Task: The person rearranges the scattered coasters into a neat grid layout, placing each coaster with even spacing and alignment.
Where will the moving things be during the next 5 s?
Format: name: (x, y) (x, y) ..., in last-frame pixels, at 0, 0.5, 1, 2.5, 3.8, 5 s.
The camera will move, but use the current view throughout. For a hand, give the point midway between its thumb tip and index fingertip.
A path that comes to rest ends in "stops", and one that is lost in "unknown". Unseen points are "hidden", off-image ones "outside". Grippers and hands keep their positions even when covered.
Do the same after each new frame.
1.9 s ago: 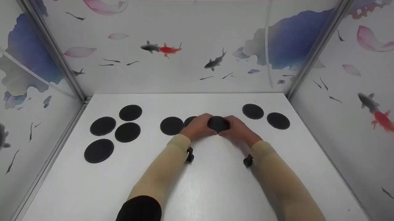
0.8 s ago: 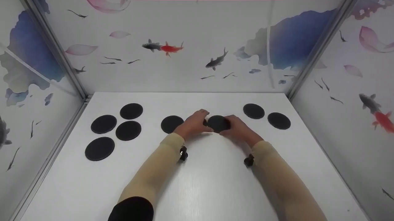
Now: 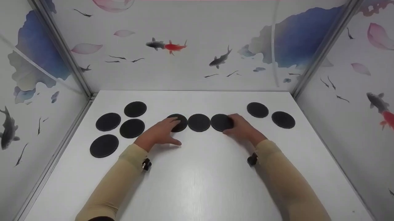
round black coaster: (283, 120) (283, 120) (283, 120) (282, 119) (282, 120) (254, 122)
right hand: (228, 125) (228, 124) (230, 123) (282, 117) (281, 120) (254, 124)

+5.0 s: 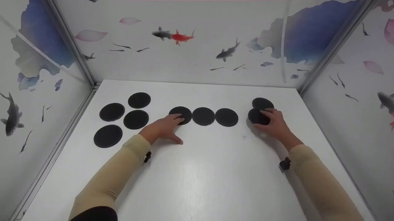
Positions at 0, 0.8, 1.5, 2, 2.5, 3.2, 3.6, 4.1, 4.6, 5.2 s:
round black coaster: (260, 117) (239, 125) (231, 131) (230, 134) stops
right hand: (260, 119) (239, 127) (231, 133) (230, 136) (230, 138) unknown

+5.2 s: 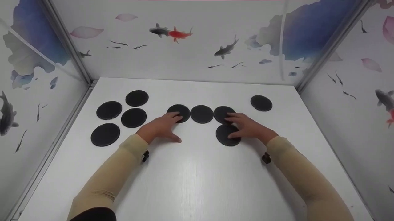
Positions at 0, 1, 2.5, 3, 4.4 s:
round black coaster: (134, 117) (134, 117) (135, 117) (135, 118) (156, 122)

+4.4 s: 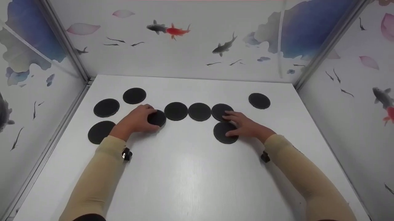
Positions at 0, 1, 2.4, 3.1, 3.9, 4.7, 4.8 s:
round black coaster: (154, 119) (176, 124) (198, 131) stops
left hand: (161, 120) (183, 125) (205, 133) (207, 133) stops

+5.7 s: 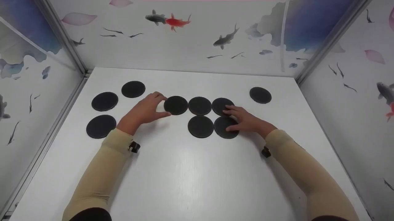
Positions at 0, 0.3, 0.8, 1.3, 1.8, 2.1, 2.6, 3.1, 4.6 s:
round black coaster: (133, 89) (133, 89) (133, 89) (134, 87) (134, 88) (134, 88) (135, 89) (136, 90) (154, 102)
left hand: (172, 108) (157, 100) (144, 89) (138, 90) (139, 90) (139, 91) (139, 94) (140, 93) (158, 103)

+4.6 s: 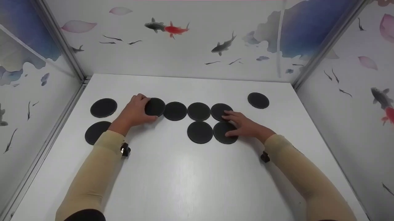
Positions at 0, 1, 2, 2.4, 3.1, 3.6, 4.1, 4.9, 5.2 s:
round black coaster: (154, 107) (167, 121) (173, 128) (174, 130) stops
left hand: (157, 109) (170, 122) (177, 128) (178, 130) (178, 131) (179, 132) (179, 132) (170, 127) (151, 125)

